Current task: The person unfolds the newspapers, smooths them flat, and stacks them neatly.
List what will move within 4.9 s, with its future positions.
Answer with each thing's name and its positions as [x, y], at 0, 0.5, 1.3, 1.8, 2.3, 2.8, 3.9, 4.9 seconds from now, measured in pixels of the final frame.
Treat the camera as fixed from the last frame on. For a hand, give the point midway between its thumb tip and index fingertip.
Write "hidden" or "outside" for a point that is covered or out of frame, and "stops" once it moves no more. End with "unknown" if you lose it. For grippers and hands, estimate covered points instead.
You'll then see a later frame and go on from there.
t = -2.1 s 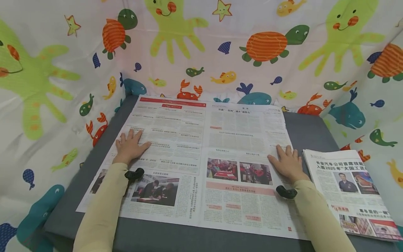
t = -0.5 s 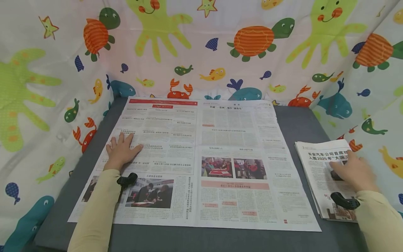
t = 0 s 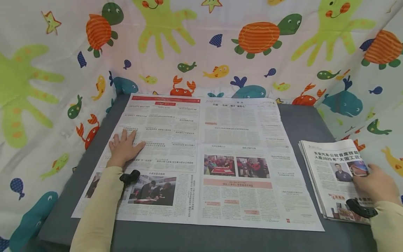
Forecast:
newspaper sheet with colorful photos and a man's portrait: [340, 178] [341, 176] [324, 155] [308, 135] [222, 134] [208, 146] stops
right hand: [364, 172] [365, 164] unknown

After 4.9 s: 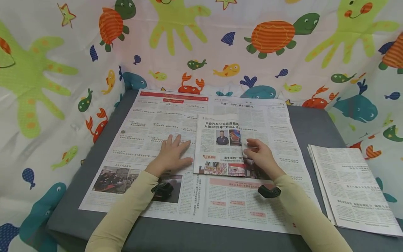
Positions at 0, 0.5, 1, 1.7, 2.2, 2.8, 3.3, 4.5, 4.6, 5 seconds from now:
newspaper sheet with colorful photos and a man's portrait: [220, 144] [219, 144] [219, 141] [220, 142] [220, 142] [219, 141] [220, 141] [242, 145] stops
right hand: [247, 144] [244, 143] [218, 149] [201, 159] [202, 157] [204, 153] [206, 149] [284, 153] [284, 155] [288, 157]

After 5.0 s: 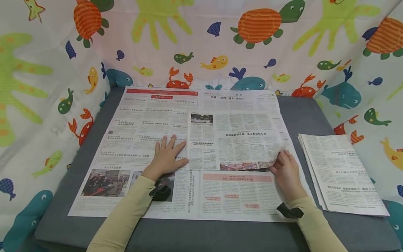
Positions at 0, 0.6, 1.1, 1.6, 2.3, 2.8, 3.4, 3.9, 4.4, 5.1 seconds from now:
newspaper sheet with colorful photos and a man's portrait: [236, 140] [236, 141] [236, 141] [238, 140] [236, 140] [226, 137] [211, 140] stops
right hand: [280, 148] [301, 150] [277, 123] [218, 132] [212, 134] [206, 141] [208, 153] [214, 157] [213, 158] [209, 154]

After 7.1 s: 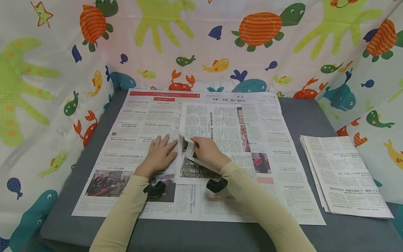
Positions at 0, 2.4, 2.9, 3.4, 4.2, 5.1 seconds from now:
newspaper sheet with colorful photos and a man's portrait: [214, 140] [248, 140] [232, 143] [225, 143] [224, 144] [214, 151]
left hand: [178, 146] [178, 147] [167, 149] [169, 147] [191, 153] [205, 185]
right hand: [193, 143] [325, 147] unknown

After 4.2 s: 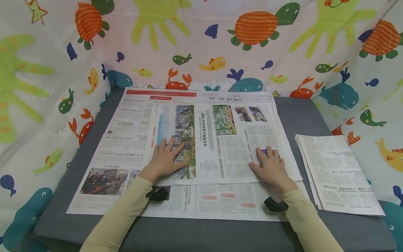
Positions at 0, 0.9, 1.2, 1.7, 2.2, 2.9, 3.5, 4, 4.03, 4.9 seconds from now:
newspaper sheet with colorful photos and a man's portrait: [219, 143] [209, 150] [210, 153] [213, 152] [214, 147] stops
left hand: [187, 152] [200, 184] [210, 194] [221, 192] [221, 182] unknown
right hand: [255, 154] [241, 132] [232, 129] [216, 132] [220, 132] [220, 129] [243, 135] [262, 146] stops

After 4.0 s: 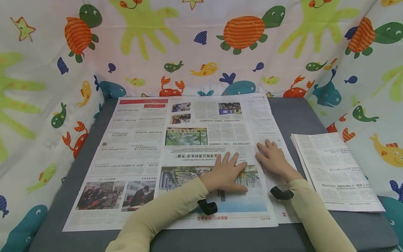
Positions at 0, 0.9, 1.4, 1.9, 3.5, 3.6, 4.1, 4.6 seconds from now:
newspaper sheet with colorful photos and a man's portrait: [212, 150] [211, 151] [212, 151] [212, 151] [194, 152] stops
left hand: [248, 175] [253, 177] [249, 166] [232, 148] [114, 184] [110, 175] unknown
right hand: [258, 148] [256, 148] [259, 146] [254, 152] [283, 152] stops

